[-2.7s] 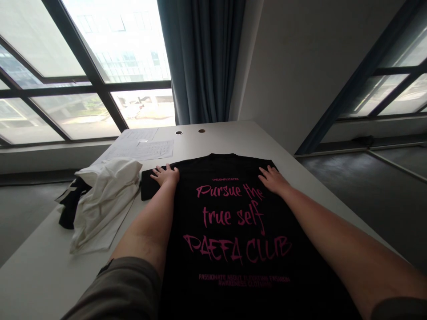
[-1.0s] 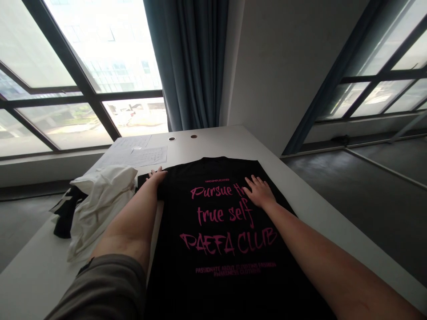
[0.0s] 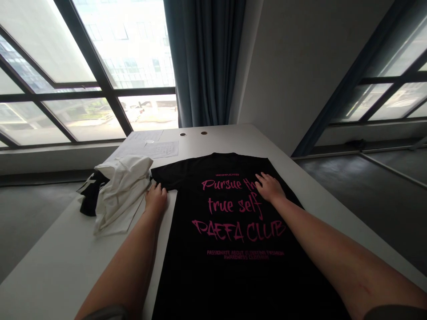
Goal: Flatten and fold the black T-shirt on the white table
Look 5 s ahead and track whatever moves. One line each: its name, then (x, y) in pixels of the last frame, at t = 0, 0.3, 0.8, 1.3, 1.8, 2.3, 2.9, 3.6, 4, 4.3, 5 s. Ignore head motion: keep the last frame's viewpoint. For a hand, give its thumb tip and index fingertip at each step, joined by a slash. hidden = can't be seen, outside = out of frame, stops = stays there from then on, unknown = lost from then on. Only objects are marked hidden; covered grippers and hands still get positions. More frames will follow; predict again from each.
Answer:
black T-shirt with pink lettering: (238, 216) (238, 216) (234, 215) (231, 216) (229, 216) (227, 216) (229, 216) (230, 213) (234, 217) stops
right hand: (256, 182)/(257, 175) (257, 181)/(257, 175) (256, 182)/(256, 175) (255, 182)/(255, 175) (256, 182)/(255, 175) (256, 182)/(255, 175) (253, 181)/(254, 173) (255, 181)/(254, 174) (268, 245)/(260, 226) (284, 263)/(276, 240) (288, 263)/(281, 243)

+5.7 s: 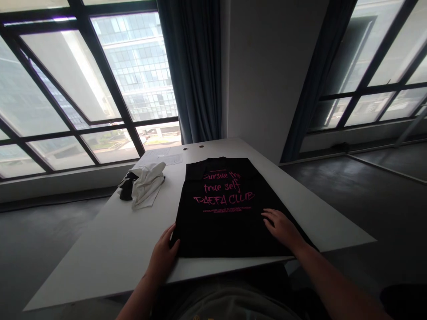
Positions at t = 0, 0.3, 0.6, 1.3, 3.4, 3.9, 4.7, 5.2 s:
black T-shirt with pink lettering: (225, 196) (224, 197) (223, 196) (223, 196) (217, 186) (235, 191) stops
left hand: (176, 240)/(176, 224) (174, 246)/(174, 229) (174, 238)/(170, 230) (179, 214)/(178, 211) (179, 231)/(178, 233) (208, 225)/(206, 225) (206, 217)/(205, 206) (204, 208)/(203, 199)

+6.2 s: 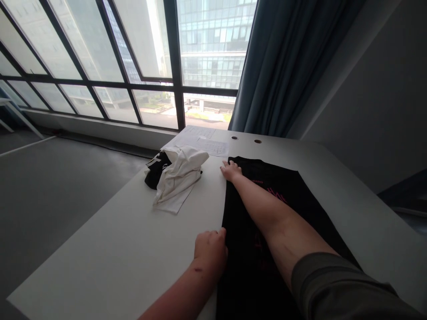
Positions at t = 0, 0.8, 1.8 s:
black T-shirt with pink lettering: (270, 222) (275, 234) (291, 251)
left hand: (218, 244)/(223, 239) (260, 304)/(258, 264) outside
right hand: (222, 167)/(224, 162) (362, 304)/(348, 275) outside

